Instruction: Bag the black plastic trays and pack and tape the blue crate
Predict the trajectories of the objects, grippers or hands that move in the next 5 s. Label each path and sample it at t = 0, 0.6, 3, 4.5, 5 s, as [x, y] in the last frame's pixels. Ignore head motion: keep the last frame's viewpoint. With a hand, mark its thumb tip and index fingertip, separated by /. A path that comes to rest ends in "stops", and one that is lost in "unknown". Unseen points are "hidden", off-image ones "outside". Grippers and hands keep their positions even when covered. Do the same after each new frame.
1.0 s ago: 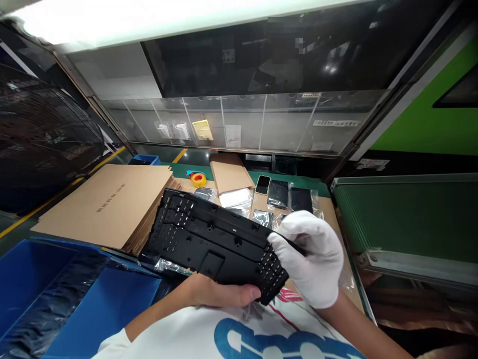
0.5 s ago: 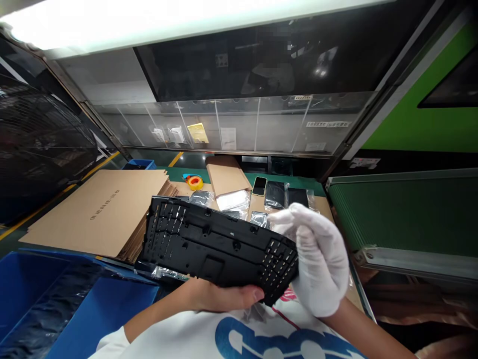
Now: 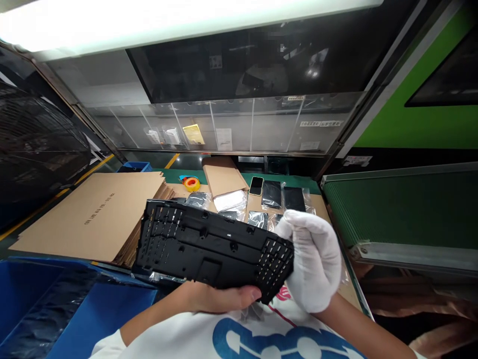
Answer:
black perforated plastic tray: [214, 249] [215, 251] hidden hidden [243, 210]
left hand: [255, 296]/[260, 280] [259, 295]/[270, 284] [261, 226]/[267, 226] [225, 203]/[224, 203] [226, 201]/[224, 203]
right hand: [298, 228]/[291, 222] [284, 228]/[279, 242] unknown

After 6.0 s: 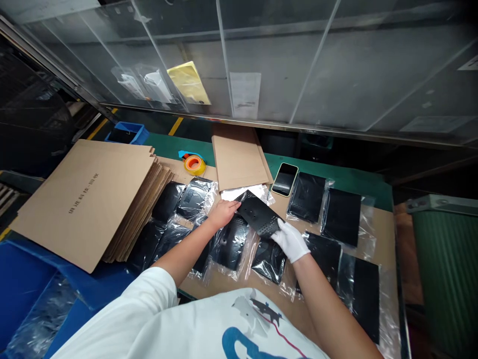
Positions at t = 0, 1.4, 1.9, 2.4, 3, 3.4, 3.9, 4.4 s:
black perforated plastic tray: [259, 214] outside outside outside outside [327, 353] outside hidden
clear plastic bag: [245, 199] outside outside outside outside [323, 344] outside hidden
left hand: [233, 209]/[241, 204] outside/[252, 355] outside outside outside/[274, 329] outside outside outside
right hand: [277, 219]/[273, 215] outside outside outside outside outside/[351, 358] outside unknown

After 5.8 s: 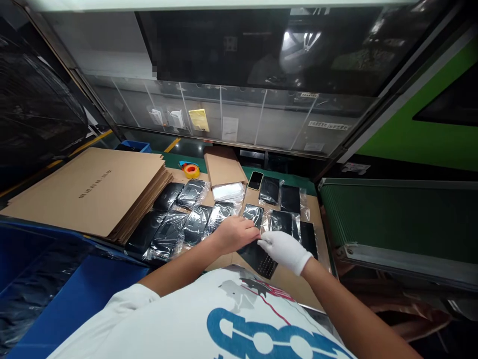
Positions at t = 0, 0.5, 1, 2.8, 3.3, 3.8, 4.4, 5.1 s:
black perforated plastic tray: [258, 256] [252, 222] stops
clear plastic bag: [256, 254] [251, 222] stops
black perforated plastic tray: hidden hidden hidden hidden hidden [370, 278] [230, 245] [225, 197]
left hand: [260, 236]/[255, 234] [209, 258]/[211, 260] [209, 260]/[212, 263] [261, 225]/[244, 215] [261, 231]/[244, 219] [268, 220]/[257, 213] [197, 227]/[208, 220] [201, 216]/[189, 233]
right hand: [261, 241]/[264, 248] [256, 227]/[254, 229] [264, 234]/[265, 232] unknown

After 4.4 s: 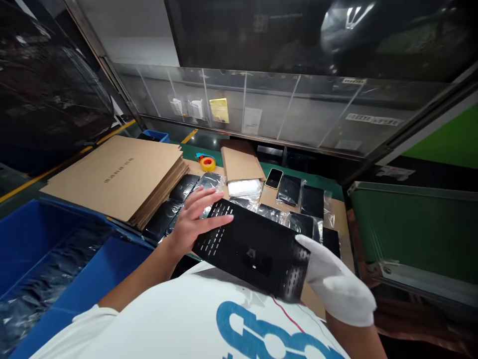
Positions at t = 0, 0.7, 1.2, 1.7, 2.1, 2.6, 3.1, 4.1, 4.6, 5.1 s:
black perforated plastic tray: [252, 249] [248, 195] [273, 239] [275, 222] [276, 212] [270, 203] [262, 196] [263, 194] [263, 195] [263, 199]
clear plastic bag: hidden hidden [247, 184] [246, 187] [247, 187] [247, 187] [247, 184] [248, 186] [250, 192] [252, 196]
left hand: [218, 225]/[230, 219] [220, 213]/[207, 230] [243, 224]/[249, 222] [241, 193]/[241, 192] [241, 190]/[241, 192] [241, 191]/[240, 191] [240, 192]/[241, 192] [242, 190]/[237, 193] [238, 192]/[241, 197] [242, 198]/[242, 200]
right hand: [313, 267]/[297, 235] [322, 227]/[285, 227] [294, 245]/[286, 243] unknown

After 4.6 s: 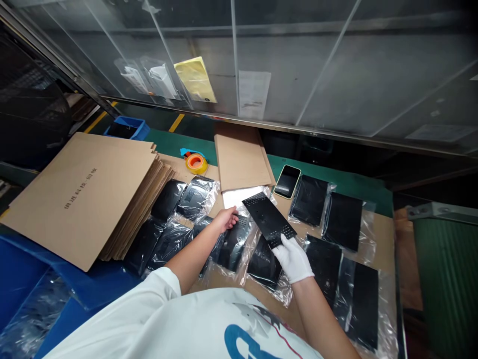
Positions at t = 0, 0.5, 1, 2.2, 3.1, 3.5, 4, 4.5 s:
black perforated plastic tray: [268, 219] [269, 227] [262, 226] outside outside outside outside hidden
clear plastic bag: [250, 210] [253, 218] [250, 222] hidden outside outside outside outside
left hand: [236, 206]/[239, 214] [241, 215]/[240, 219] [248, 247]/[244, 250] unknown
right hand: [281, 234]/[283, 224] [283, 241]/[283, 234] [277, 236]/[275, 228] outside outside outside outside outside

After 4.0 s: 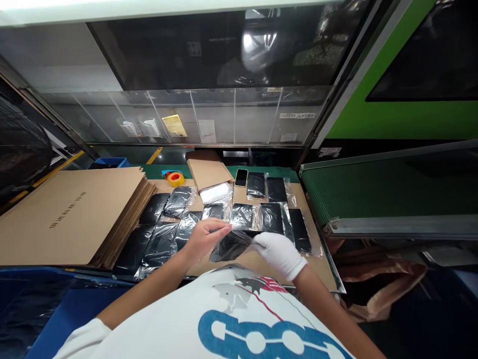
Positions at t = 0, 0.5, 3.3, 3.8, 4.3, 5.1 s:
black perforated plastic tray: [235, 243] [253, 240] hidden hidden [286, 220] [286, 220]
clear plastic bag: [234, 243] [253, 239] hidden hidden [286, 220] [286, 220]
black perforated plastic tray: hidden hidden hidden hidden [302, 260] [310, 269]
left hand: [230, 230]/[232, 231] [249, 241]/[252, 242] unknown
right hand: [252, 244]/[252, 249] [260, 257]/[268, 216] unknown

